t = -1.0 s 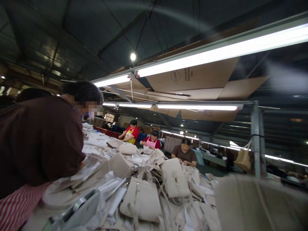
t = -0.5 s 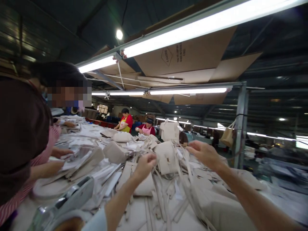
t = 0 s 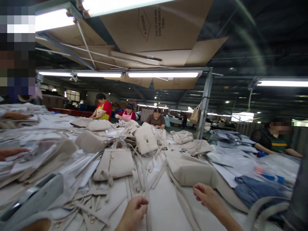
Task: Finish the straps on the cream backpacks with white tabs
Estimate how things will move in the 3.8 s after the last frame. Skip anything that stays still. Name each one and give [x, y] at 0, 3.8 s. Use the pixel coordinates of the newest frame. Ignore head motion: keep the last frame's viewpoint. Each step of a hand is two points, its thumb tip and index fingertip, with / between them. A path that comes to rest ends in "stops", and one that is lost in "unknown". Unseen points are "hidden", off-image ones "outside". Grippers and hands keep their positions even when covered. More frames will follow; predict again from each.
cream backpack with gold zipper and buckles: [189, 168] [157, 214]
left hand: [147, 209]/[148, 206] outside
right hand: [194, 189]/[195, 194] outside/[173, 219]

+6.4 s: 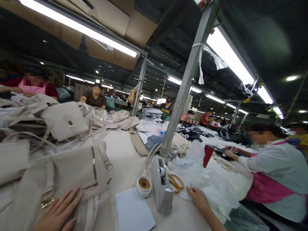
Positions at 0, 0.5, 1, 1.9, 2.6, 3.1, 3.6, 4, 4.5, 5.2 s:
cream backpack with gold zipper and buckles: [67, 186] [70, 188] [68, 198] [66, 184] [70, 187] [70, 186] [69, 185] [75, 181] [71, 180] [74, 183]
white paper sheet: [185, 184] [193, 183] [102, 187] [31, 197] [34, 193] [35, 193] [34, 195] [41, 192] [34, 194] [31, 203]
left hand: [72, 214]/[83, 195] [67, 213]/[77, 197] [38, 194]/[38, 196] [37, 197]/[25, 204] [33, 187]/[30, 203] [37, 194]/[27, 206] [22, 185]/[33, 190] [47, 183]/[46, 183] unknown
right hand: [188, 187]/[191, 195] [197, 183]/[196, 186] [98, 187]/[103, 182] [27, 195]/[26, 198] [30, 194]/[29, 197] [30, 195]/[29, 196] [33, 193]/[33, 190] [39, 190]/[38, 189] [37, 189]/[46, 190] [32, 200]/[42, 193]

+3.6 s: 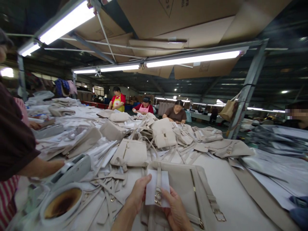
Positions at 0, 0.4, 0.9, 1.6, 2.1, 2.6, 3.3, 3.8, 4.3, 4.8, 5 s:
cream backpack with gold zipper and buckles: [179, 199] [180, 197] [176, 192] [179, 197] [179, 201] [179, 204] [181, 208] [180, 212] [178, 211] stops
white paper sheet: [158, 188] [159, 187] [155, 185] [154, 191] [153, 193] [154, 195] [154, 197] [154, 201] [151, 201] stops
left hand: [153, 175]/[155, 181] [160, 181]/[159, 181] unknown
right hand: [160, 188]/[157, 183] [161, 187]/[157, 183] [157, 184]/[159, 186] [156, 191]/[158, 187] [155, 175]/[157, 184] [156, 179]/[156, 184] [158, 184]/[156, 186] [158, 188]/[157, 193] [153, 183]/[154, 191] [153, 186]/[152, 191] [154, 186]/[153, 193]

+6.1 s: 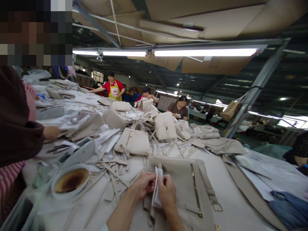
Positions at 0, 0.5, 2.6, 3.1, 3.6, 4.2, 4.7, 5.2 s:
cream backpack with gold zipper and buckles: [180, 194] [179, 195] [175, 197] [177, 198] [174, 198] [176, 191] stops
left hand: [160, 176]/[155, 179] [161, 174]/[157, 177] [162, 177]/[162, 178] [161, 176]/[162, 178] [161, 173]/[159, 178] [161, 175]/[162, 178] [158, 170]/[161, 180] [159, 168]/[162, 181]

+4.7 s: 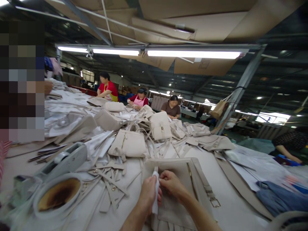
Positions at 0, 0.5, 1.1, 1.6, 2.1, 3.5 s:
cream backpack with gold zipper and buckles: [175, 194] [174, 195] [174, 195] [174, 192] [180, 193] [179, 200]
left hand: [156, 173]/[160, 184] [157, 172]/[161, 185] [158, 171]/[161, 185] [157, 170]/[163, 186] [165, 180]/[164, 183] [164, 191]/[170, 200]
right hand: [159, 182]/[161, 181] [159, 182]/[160, 183] [157, 174]/[160, 183] [156, 169]/[152, 178] [160, 165]/[152, 167] [163, 196]/[167, 197]

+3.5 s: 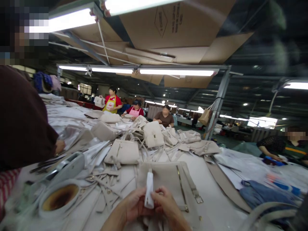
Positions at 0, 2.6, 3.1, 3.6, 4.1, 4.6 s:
cream backpack with gold zipper and buckles: [165, 194] hidden hidden [167, 185] [166, 202] [168, 200]

